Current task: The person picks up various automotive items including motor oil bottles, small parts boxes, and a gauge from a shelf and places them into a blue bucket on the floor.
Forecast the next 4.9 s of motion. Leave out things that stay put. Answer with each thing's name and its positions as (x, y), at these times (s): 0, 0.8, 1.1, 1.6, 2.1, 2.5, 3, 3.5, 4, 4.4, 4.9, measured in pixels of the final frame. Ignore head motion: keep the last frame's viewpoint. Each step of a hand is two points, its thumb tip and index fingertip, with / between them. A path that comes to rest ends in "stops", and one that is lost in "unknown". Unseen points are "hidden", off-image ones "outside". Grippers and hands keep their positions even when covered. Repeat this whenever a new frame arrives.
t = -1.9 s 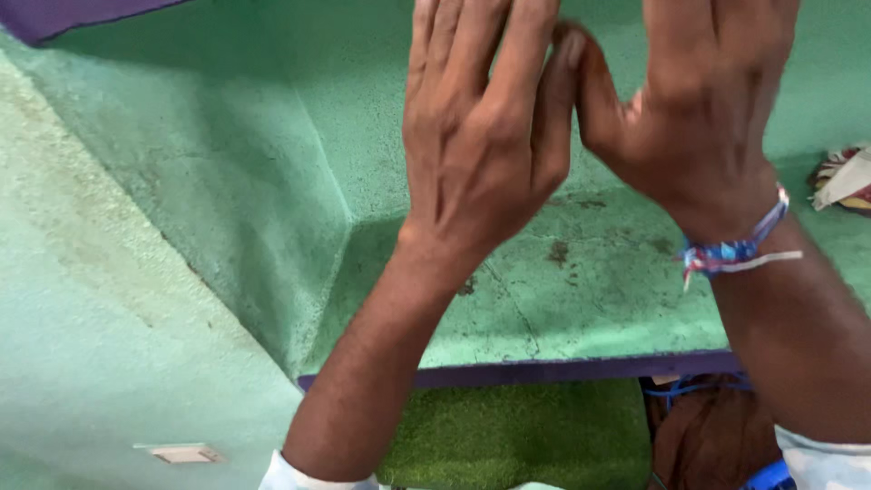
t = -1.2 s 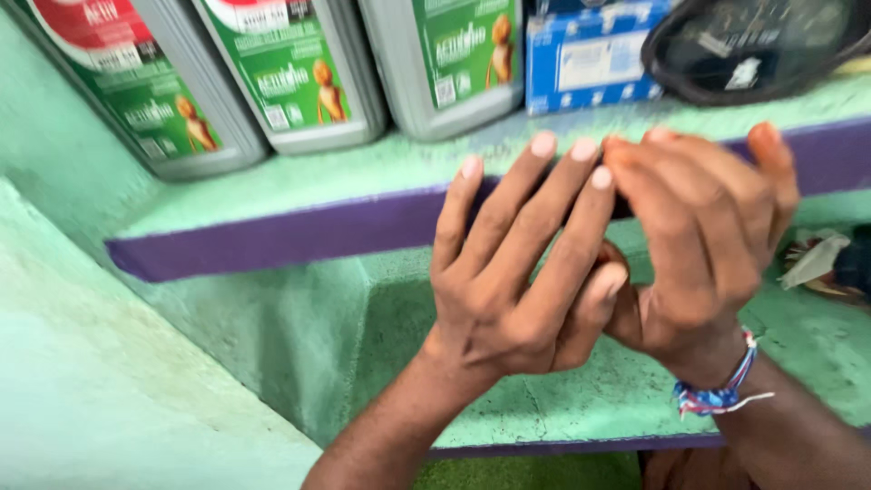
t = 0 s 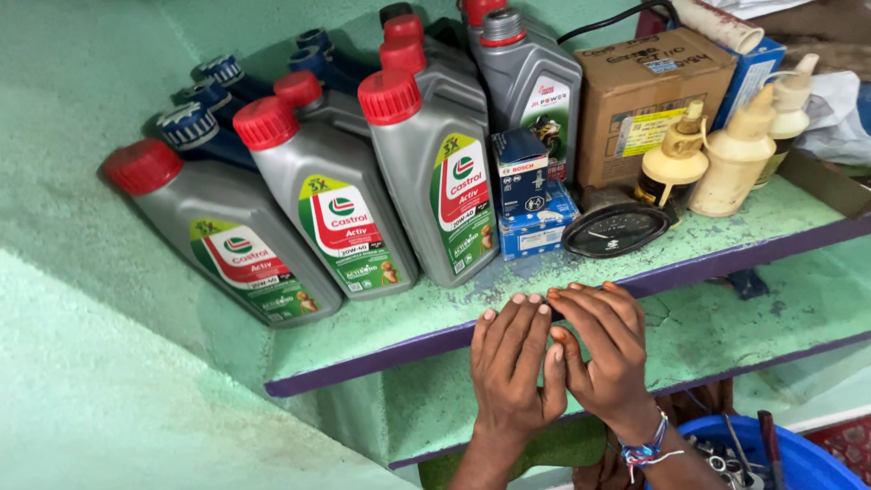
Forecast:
black oval speedometer gauge: (615, 229) (615, 229) (605, 243) (617, 260) (662, 343) (690, 384) (715, 424) (707, 464) (706, 467) (697, 464) hidden
left hand: (554, 345)/(543, 307) (605, 294)/(574, 246) (591, 276)/(564, 235) (600, 306)/(594, 280) (667, 383)/(651, 352) (689, 401)/(675, 376) (703, 411)/(702, 403) (710, 478)/(696, 446) outside outside outside
right hand: (554, 323)/(553, 294) (635, 274)/(651, 245) (647, 262)/(670, 226) (676, 285)/(698, 257) (734, 361)/(761, 345) (751, 406)/(762, 367) (760, 425)/(761, 405) (743, 473)/(745, 464) (716, 471)/(733, 470) (702, 469)/(713, 473) (700, 459)/(704, 469)

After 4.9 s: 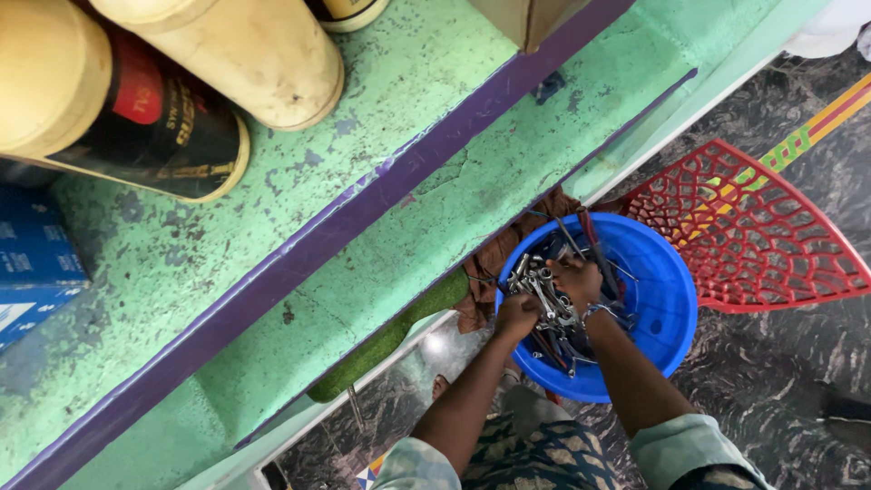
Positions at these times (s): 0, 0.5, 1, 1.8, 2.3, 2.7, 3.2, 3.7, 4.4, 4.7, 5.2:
yellow nozzle bottle with black label: (109, 106) (109, 106) (109, 106) (96, 86) (157, 148) (208, 200) (415, 297) (528, 302) (603, 279) (601, 286) (593, 297)
left hand: (542, 310)/(541, 302) (554, 272)/(544, 252) (555, 298)/(530, 235) (22, 352)/outside (126, 370)/outside outside outside/(272, 477) (540, 403)/(498, 339) (585, 310)/(583, 267) (594, 316)/(592, 276) (593, 322)/(582, 288)
right hand: (548, 259)/(554, 266) (577, 251)/(566, 256) (558, 218)/(564, 178) (146, 321)/outside (187, 349)/(29, 297) (288, 365)/(175, 308) (461, 447)/(438, 291) (525, 368)/(543, 287) (591, 313)/(623, 268) (602, 312)/(625, 277) (595, 316)/(611, 289)

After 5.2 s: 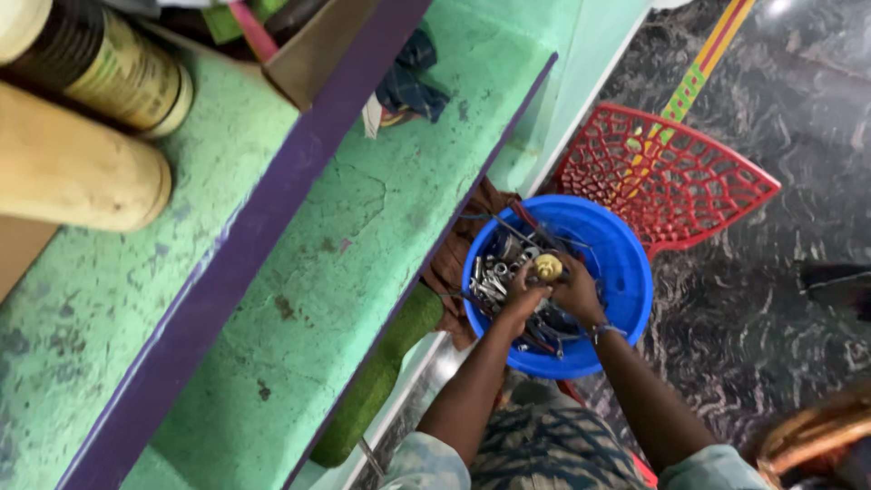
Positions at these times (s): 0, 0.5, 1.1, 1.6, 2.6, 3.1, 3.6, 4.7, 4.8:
yellow nozzle bottle with black label: (546, 269) (552, 270) (551, 258) (549, 244) hidden hidden hidden hidden (564, 263)
plain cream nozzle bottle: (75, 166) (75, 166) (75, 166) (75, 166) (75, 166) (25, 120) (107, 223) (483, 323) (501, 325)
left hand: (549, 293)/(532, 265) (553, 267)/(550, 262) (540, 270)/(540, 272) (528, 265)/(523, 255) outside (24, 421)/outside outside (500, 364)/(464, 314) (518, 357)/(486, 313)
right hand: (550, 287)/(555, 257) (548, 278)/(558, 255) (552, 270)/(557, 248) (538, 266)/(544, 246) (116, 400)/outside (87, 383)/outside (159, 450)/(49, 337) (517, 357)/(507, 319) (520, 362)/(517, 315)

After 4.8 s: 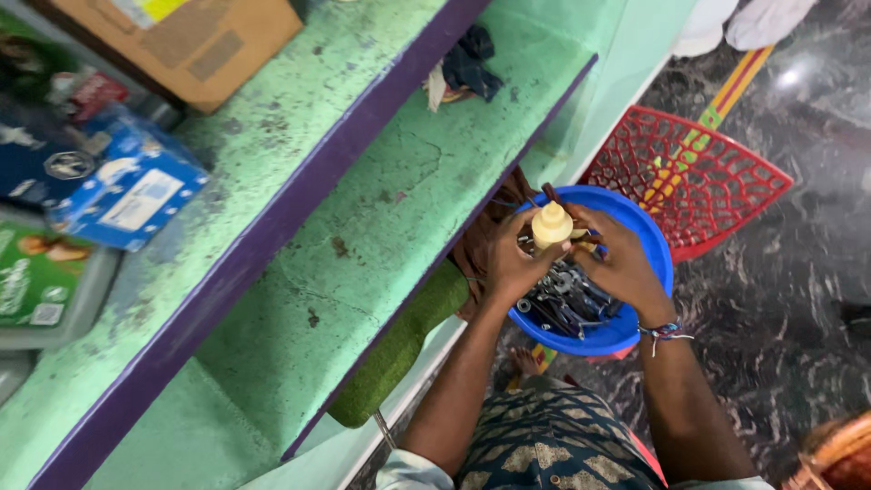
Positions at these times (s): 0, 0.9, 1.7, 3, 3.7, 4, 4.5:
plain cream nozzle bottle: (551, 227) (538, 308) (537, 311) (559, 318) stops
white nozzle bottle with dark label: hidden hidden hidden outside outside (495, 0) (565, 104)
left hand: (567, 246)/(542, 210) (533, 322)/(534, 307) (529, 308)/(531, 306) outside outside (550, 60)/outside (599, 146)/(559, 68)
right hand: (569, 249)/(570, 206) (535, 316)/(543, 296) (539, 307)/(539, 287) outside (437, 58)/outside (541, 65)/outside (580, 85)/(560, 59)

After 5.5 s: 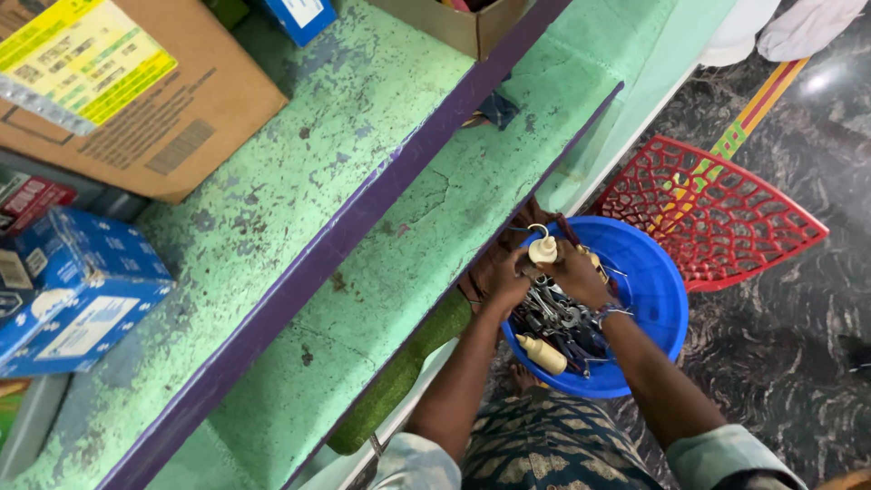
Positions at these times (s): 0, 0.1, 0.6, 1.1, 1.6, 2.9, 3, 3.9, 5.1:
dark blue Bosch box: (14, 279) (14, 279) (14, 279) (14, 279) (14, 279) (14, 279) (8, 188) (149, 182) (421, 271)
left hand: (537, 273)/(528, 247) (534, 277)/(529, 251) (526, 290)/(515, 269) (535, 294)/(517, 270) (523, 271)/(522, 268) unknown
right hand: (539, 267)/(551, 248) (534, 265)/(547, 245) (529, 271)/(542, 245) (537, 281)/(552, 246) (563, 262)/(565, 249) outside outside outside (445, 308)/(417, 323)

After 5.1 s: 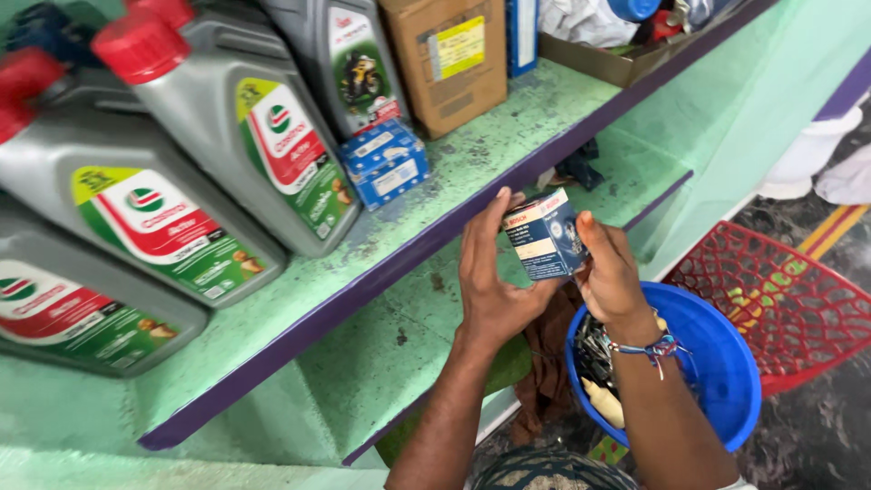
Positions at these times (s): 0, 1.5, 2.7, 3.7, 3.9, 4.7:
dark blue Bosch box: (544, 235) (604, 323) hidden hidden hidden hidden
bright blue patterned parts box: (385, 163) (385, 163) (385, 163) (385, 163) (406, 150) (569, 207)
left hand: (556, 257)/(513, 195) (602, 332)/(596, 319) (581, 323)/(573, 302) (457, 221)/(360, 171) (463, 222)/(376, 167) (572, 254)/(540, 215)
right hand: (590, 214)/(564, 231) (617, 333)/(625, 310) (595, 316)/(597, 307) (427, 183)/(443, 112) (421, 173)/(438, 111) (573, 236)/(612, 191)

